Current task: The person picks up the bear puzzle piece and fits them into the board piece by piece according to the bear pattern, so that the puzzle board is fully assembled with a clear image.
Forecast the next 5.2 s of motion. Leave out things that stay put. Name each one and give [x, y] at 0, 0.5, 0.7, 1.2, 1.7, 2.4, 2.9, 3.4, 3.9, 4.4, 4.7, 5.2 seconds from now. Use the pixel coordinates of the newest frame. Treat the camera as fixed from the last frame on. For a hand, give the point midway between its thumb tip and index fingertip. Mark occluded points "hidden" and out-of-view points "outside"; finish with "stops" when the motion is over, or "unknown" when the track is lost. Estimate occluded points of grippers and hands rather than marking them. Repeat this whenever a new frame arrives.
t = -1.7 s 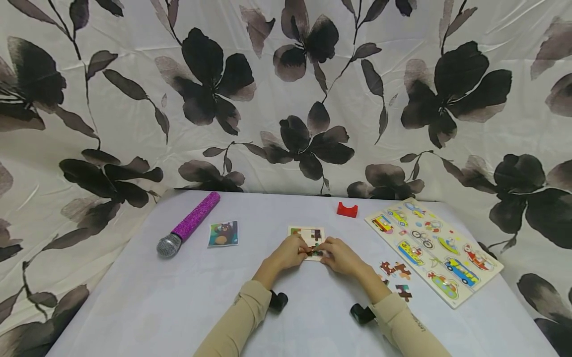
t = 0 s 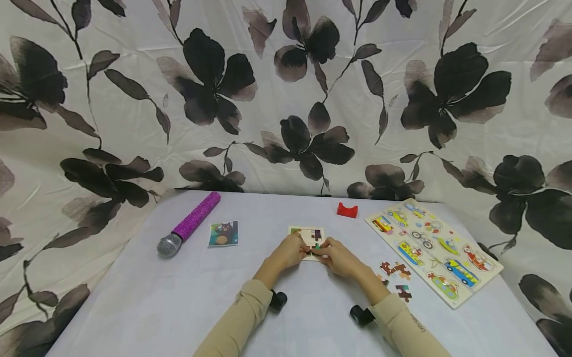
left hand: [300, 251] [299, 251] [300, 250] [301, 252] [302, 251] [303, 252] [302, 252] [304, 253] [305, 252] [303, 256] [300, 261] [303, 262]

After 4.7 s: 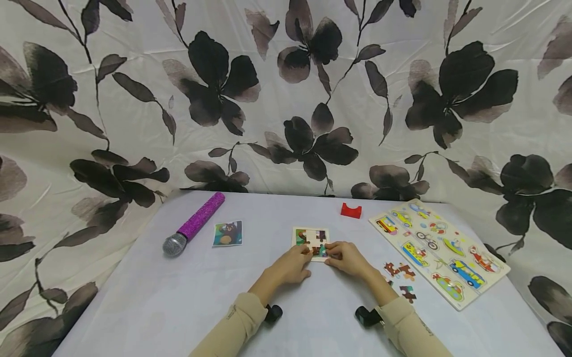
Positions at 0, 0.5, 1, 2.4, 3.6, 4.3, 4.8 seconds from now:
left hand: [304, 261] [307, 262] [310, 262] [315, 261] [314, 268] [317, 264] [316, 263]

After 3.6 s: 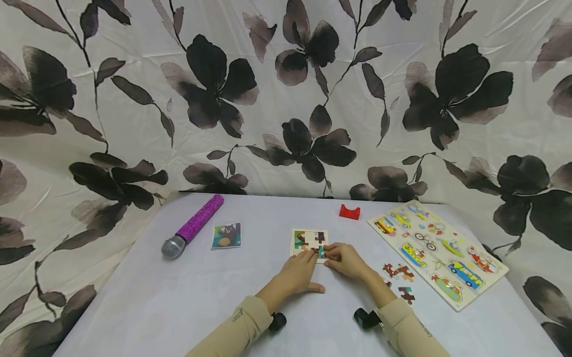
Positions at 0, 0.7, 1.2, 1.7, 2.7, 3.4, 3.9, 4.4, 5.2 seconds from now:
orange and dark brown jigsaw piece: hidden hidden hidden [311, 250] [307, 249] [306, 251] [307, 250] [308, 249] [332, 242]
left hand: [312, 269] [316, 265] [315, 265] [312, 263] [308, 265] [306, 269] [305, 267] [305, 261] [297, 250]
right hand: [315, 256] [317, 255] [317, 255] [318, 255] [315, 244] [314, 245] [323, 242] [318, 243] [329, 244]

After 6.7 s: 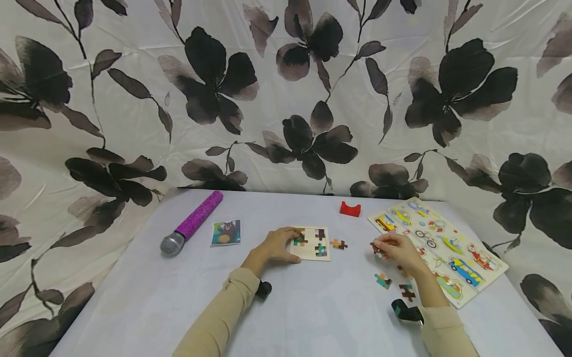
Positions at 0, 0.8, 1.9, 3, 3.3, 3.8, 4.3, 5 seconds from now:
red-brown bear face jigsaw piece: [377, 247] [334, 225] [310, 230] stops
left hand: [292, 247] [291, 247] [293, 245] [297, 239] [299, 237] [299, 235] [297, 235] [303, 235]
right hand: [363, 242] [327, 221] [302, 227] [302, 233] [303, 233] [311, 233] stops

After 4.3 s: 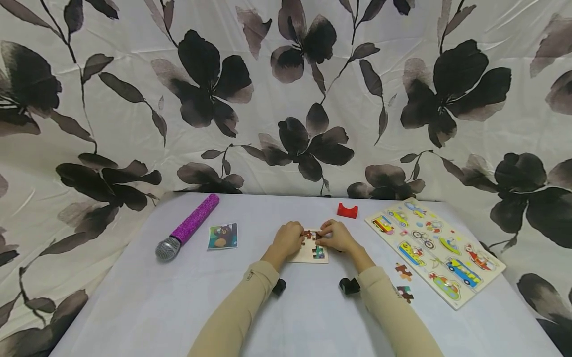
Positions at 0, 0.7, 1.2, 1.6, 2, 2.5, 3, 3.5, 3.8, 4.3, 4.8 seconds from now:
left hand: [294, 237] [300, 238] [302, 237] [302, 239] [304, 237] [304, 240] [306, 239] [300, 241] [297, 239] stops
right hand: [309, 237] [309, 236] [307, 237] [309, 237] [309, 237] [309, 237] [309, 237] [309, 237] [309, 237] [309, 237] [295, 234]

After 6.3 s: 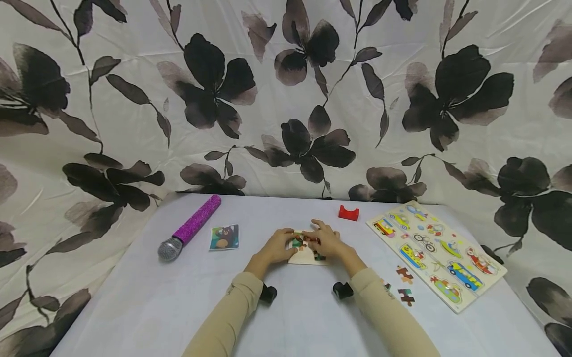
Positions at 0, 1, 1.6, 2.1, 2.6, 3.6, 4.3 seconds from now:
orange and reddish brown jigsaw piece: [405, 274] [402, 272] [396, 275] [370, 236] [336, 223] [307, 241] [307, 242]
right hand: [299, 235] [391, 264] [386, 273] [356, 235] [328, 220] [300, 239] [297, 244]

